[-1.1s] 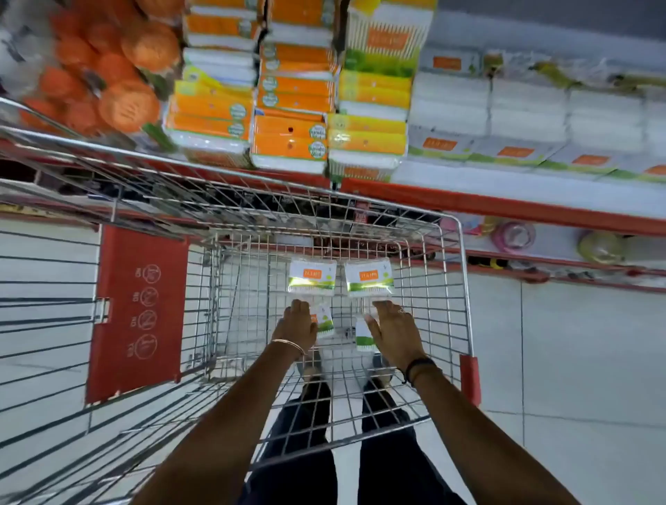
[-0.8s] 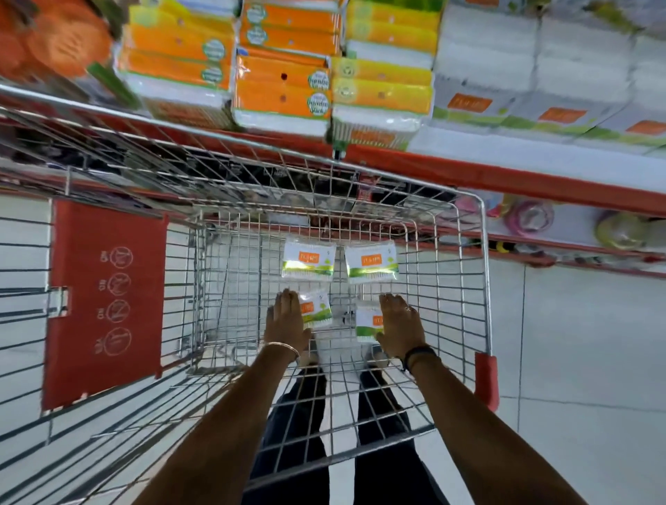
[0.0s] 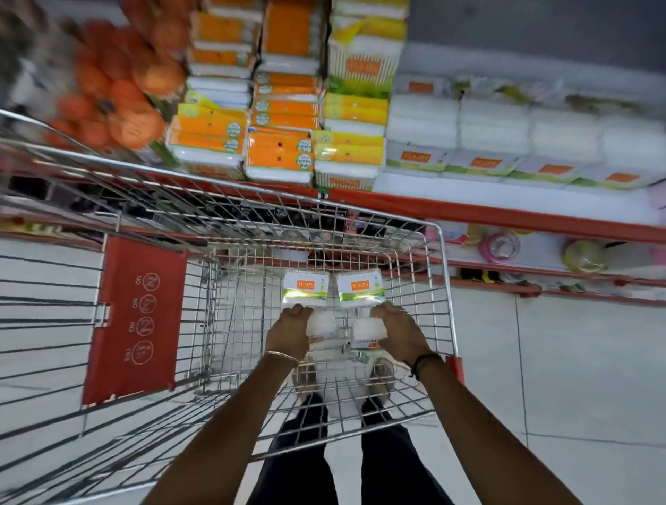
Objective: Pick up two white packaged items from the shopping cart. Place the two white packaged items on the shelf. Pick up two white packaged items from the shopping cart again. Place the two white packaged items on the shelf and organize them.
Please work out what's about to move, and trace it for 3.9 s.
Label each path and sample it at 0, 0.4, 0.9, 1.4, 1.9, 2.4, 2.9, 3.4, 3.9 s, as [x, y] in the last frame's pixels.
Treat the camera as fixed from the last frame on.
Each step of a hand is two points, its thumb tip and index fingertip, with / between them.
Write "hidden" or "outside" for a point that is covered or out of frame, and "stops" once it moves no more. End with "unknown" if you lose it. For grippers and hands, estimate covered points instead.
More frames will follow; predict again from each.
white cotton swab pack: [323, 328] [350, 269] [453, 173] [433, 169] [419, 168] stops
white cotton swab pack: [368, 333] [406, 282] [510, 178] [482, 175] [493, 175] stops
white cotton swab pack: [305, 286] [305, 286] [305, 286] [305, 286] [305, 286] [316, 284] [313, 295] [315, 285] [395, 227]
white cotton swab pack: [360, 287] [360, 287] [360, 287] [360, 287] [360, 287] [354, 284] [354, 295] [359, 286] [465, 246]
left hand: [302, 337]/[312, 309] [325, 286]/[337, 251] [422, 184]/[450, 137] [410, 175]/[428, 142] [379, 212]/[393, 195] [306, 283]/[307, 258] [302, 302]/[303, 271] [295, 291]/[307, 263] [367, 238]/[387, 191]
right hand: [384, 343]/[372, 315] [427, 296]/[413, 263] [533, 197]/[528, 154] [514, 188]/[498, 149] [429, 225]/[426, 202] [357, 286]/[361, 256] [360, 307]/[362, 274] [371, 294]/[365, 264] [477, 262]/[470, 214]

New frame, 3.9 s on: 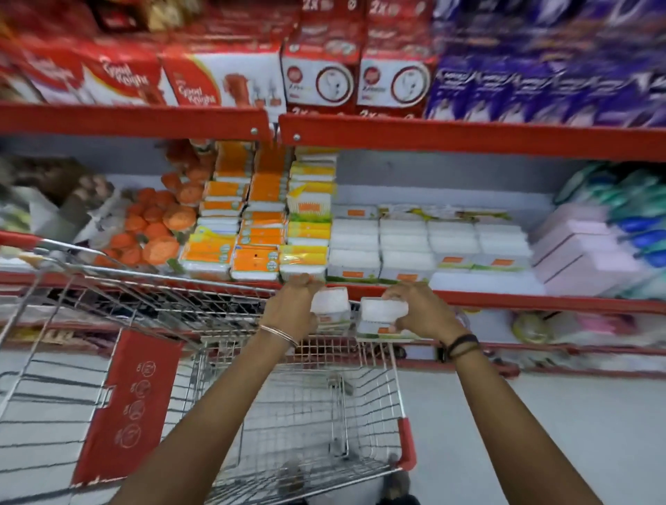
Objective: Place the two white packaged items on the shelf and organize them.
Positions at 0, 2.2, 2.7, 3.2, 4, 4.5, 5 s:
white cotton swab pack: [331, 306] hidden [458, 264] stops
white cotton swab pack: [382, 317] [504, 270] [510, 270] stops
right hand: [391, 327]/[382, 294] [506, 264]/[501, 274] [455, 269]/[449, 280] [410, 262]/[408, 279] [398, 247]/[404, 233] [474, 254]/[479, 237] [471, 258]/[474, 241]

